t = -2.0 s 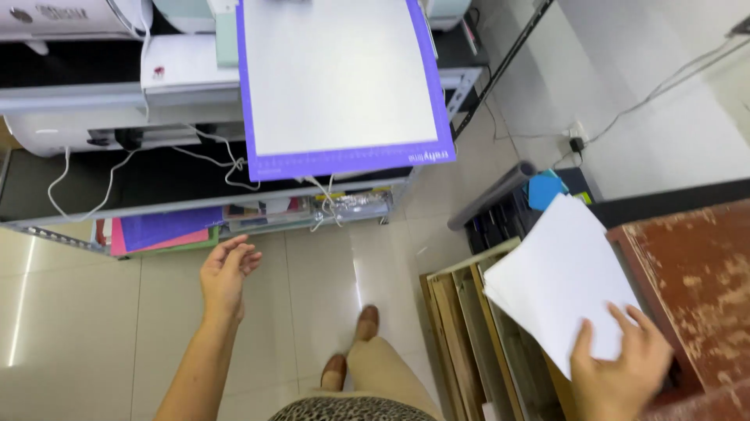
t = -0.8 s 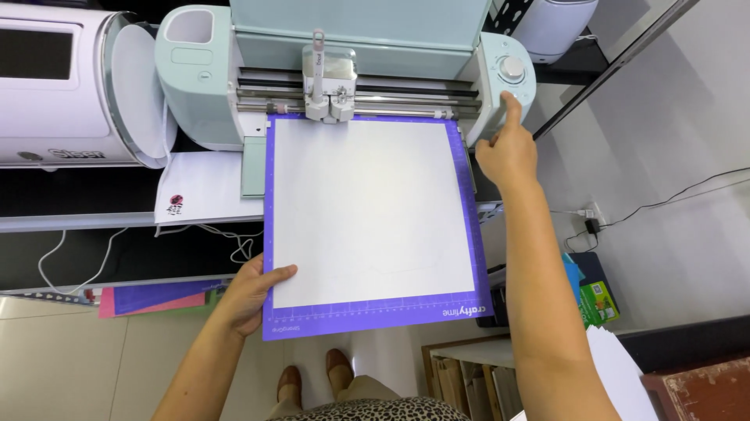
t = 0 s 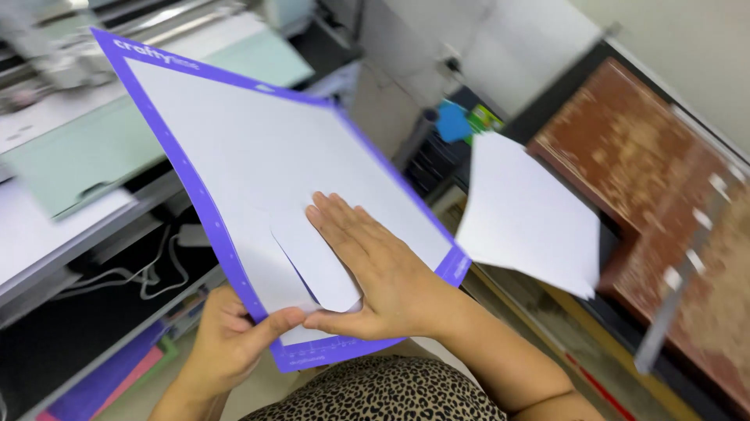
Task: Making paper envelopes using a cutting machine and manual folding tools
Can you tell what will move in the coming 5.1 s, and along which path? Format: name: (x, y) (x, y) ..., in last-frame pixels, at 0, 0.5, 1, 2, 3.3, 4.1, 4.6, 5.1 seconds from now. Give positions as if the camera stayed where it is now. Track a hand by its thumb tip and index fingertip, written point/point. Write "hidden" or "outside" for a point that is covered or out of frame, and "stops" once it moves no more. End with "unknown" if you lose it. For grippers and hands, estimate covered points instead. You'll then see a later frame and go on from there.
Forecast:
purple cutting mat: (287, 199) (659, 126) (618, 171) (647, 182) (679, 178) (686, 117) (668, 72) (648, 109)
white paper envelope cutout: (299, 205) (667, 134) (610, 166) (637, 166) (606, 236) (648, 194) (652, 201) outside
left hand: (301, 312)/(306, 299) (572, 216)/(564, 197) (578, 186)/(567, 175) (579, 196)/(573, 186) (670, 207)/(677, 212) (633, 88)/(649, 82) (607, 50)/(629, 29) unknown
right hand: (310, 327)/(312, 212) (649, 211)/(664, 181) (596, 193)/(596, 180) (649, 184)/(647, 181) (632, 228)/(640, 233) (649, 228)/(652, 230) (661, 236)/(667, 237) outside

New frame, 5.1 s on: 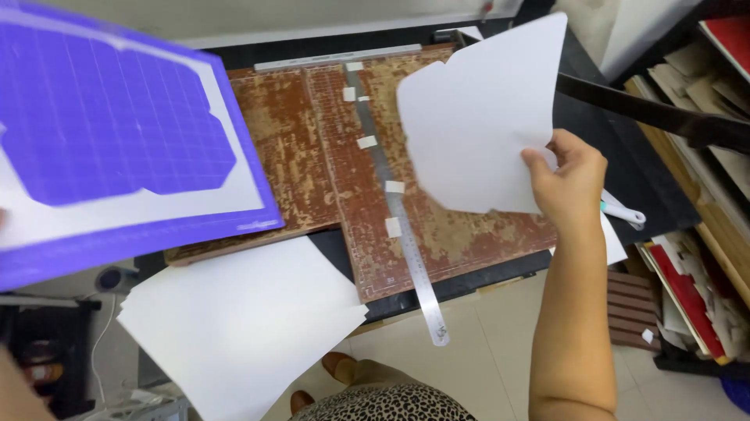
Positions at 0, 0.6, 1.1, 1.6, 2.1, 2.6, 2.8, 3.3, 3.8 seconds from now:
purple cutting mat: (186, 130) (228, 163) (276, 162) stops
white paper envelope cutout: (483, 123) (458, 196) (444, 202) stops
right hand: (521, 153)/(529, 139) (430, 260)/(437, 243) outside outside outside outside outside outside outside

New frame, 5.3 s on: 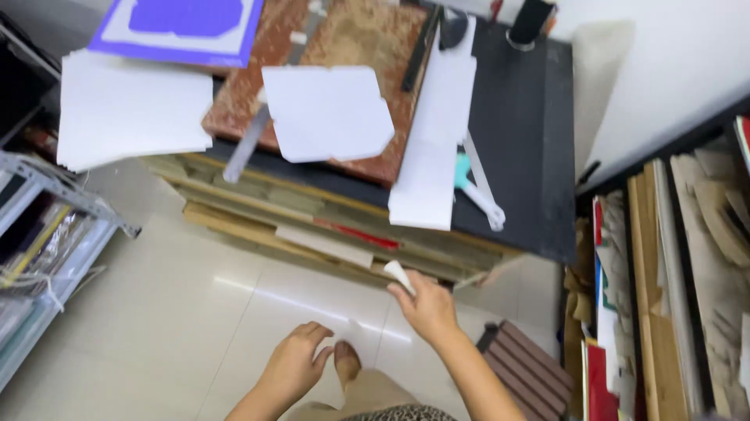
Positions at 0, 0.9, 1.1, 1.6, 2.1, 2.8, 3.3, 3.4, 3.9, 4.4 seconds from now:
white paper envelope cutout: (327, 112) (315, 85) (322, 80) (325, 80) (325, 72) (316, 64) (303, 40) (303, 39) (312, 41) (325, 58)
cream bone folder: (401, 278) (434, 130) stops
left hand: (331, 344)/(332, 335) (276, 158)/(285, 130) (288, 156)/(299, 134) (300, 139)/(299, 138) (306, 126)/(297, 127) (306, 105)/(304, 113) (295, 84)/(306, 65) (297, 82)/(306, 67) (305, 80)/(310, 76) (312, 101)/(319, 97)
right hand: (396, 284)/(405, 279) (305, 169)/(309, 142) (333, 157)/(323, 145) (340, 145)/(337, 140) (334, 128)/(343, 135) (335, 113)/(334, 96) (319, 85)/(321, 70) (319, 82)/(320, 68) (323, 84)/(324, 78) (333, 103)/(333, 96)

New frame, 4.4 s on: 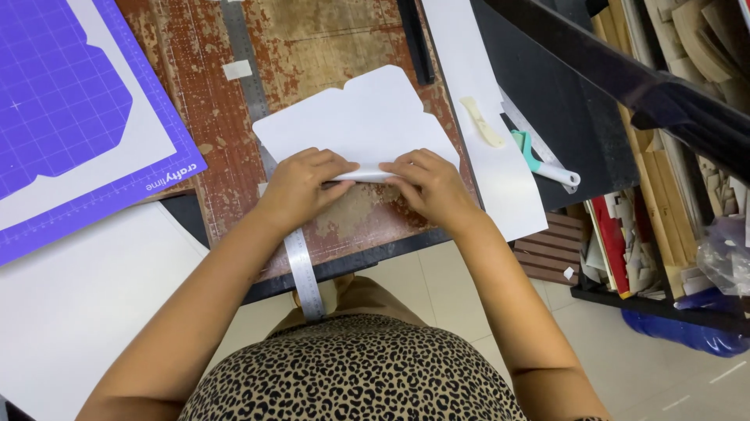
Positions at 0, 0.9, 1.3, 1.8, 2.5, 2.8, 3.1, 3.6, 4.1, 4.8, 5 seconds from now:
white paper envelope cutout: (357, 131) (349, 131) (351, 137) (349, 137) (349, 137) (353, 139) (352, 140) (347, 149) (335, 142) stops
cream bone folder: (482, 122) (482, 122) (482, 122) (482, 122) (482, 122) (482, 122) (482, 122) (475, 120) (415, 173) (359, 236) (373, 220)
left hand: (351, 182)/(355, 171) (355, 191)/(360, 185) (354, 206)/(359, 188) (347, 203)/(353, 199) (342, 206)/(361, 210) (342, 211)/(361, 211) (331, 216)/(358, 212) (358, 197)/(382, 191) (379, 189)/(382, 157) (367, 178)/(381, 156) (358, 176)/(376, 160)
right hand: (387, 177)/(382, 168) (394, 180)/(392, 173) (397, 193)/(396, 179) (395, 193)/(398, 174) (397, 191)/(401, 178) (363, 234)/(369, 198) (380, 235)/(398, 192) (474, 138)/(481, 113) (422, 192)/(419, 171) (365, 265)/(362, 241) (381, 246)/(377, 222)

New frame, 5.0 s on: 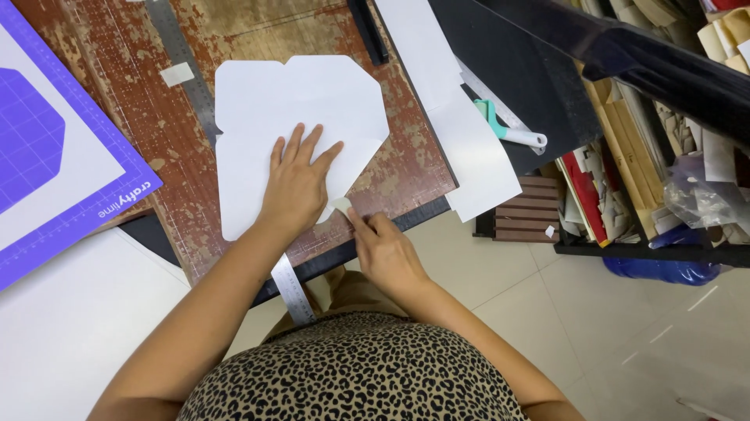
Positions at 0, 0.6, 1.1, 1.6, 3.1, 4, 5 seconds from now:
white paper envelope cutout: (298, 138) (299, 145) (306, 121) (316, 150) (306, 129) (303, 127) (314, 147)
cream bone folder: (347, 210) (406, 143) (399, 144) (391, 145) (391, 145) (391, 145) (422, 146)
left hand: (325, 168)/(341, 148) (352, 188)/(341, 134) (316, 156)/(299, 127) (283, 226)/(294, 206) (297, 192)/(285, 174) (291, 193)/(266, 148) (340, 180)/(333, 146)
right hand: (360, 235)/(352, 211) (406, 163)/(412, 137) (348, 146)/(351, 121) (326, 80)/(309, 83) (343, 175)/(351, 168) (298, 231)/(300, 181) (426, 171)/(425, 139)

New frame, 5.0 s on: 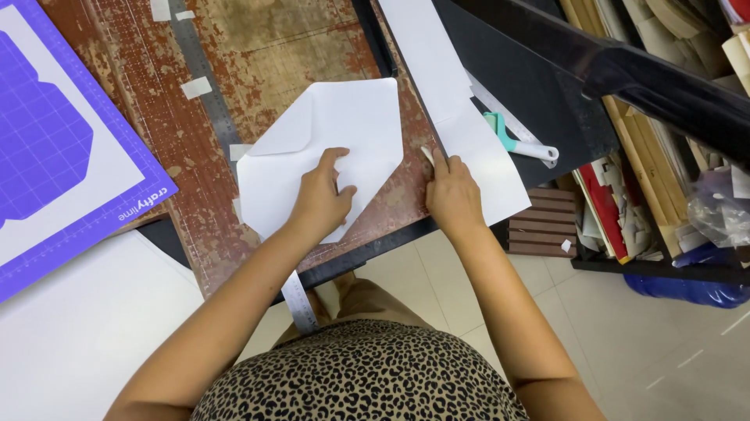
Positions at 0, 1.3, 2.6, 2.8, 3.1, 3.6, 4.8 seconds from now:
white paper envelope cutout: (326, 158) (339, 170) (325, 165) (329, 161) (328, 159) (326, 153) (323, 136)
cream bone folder: (430, 159) (458, 171) (444, 119) stops
left hand: (349, 190)/(344, 157) (324, 161)/(307, 128) (304, 193)/(289, 171) (336, 264)/(311, 219) (318, 248)/(307, 228) (319, 229)/(304, 231) (271, 153)/(282, 142)
right hand: (435, 183)/(435, 152) (448, 199)/(454, 164) (396, 216)/(373, 203) (403, 208)/(383, 199) (401, 201)/(390, 198) (383, 195)/(389, 192) (374, 178)/(379, 120)

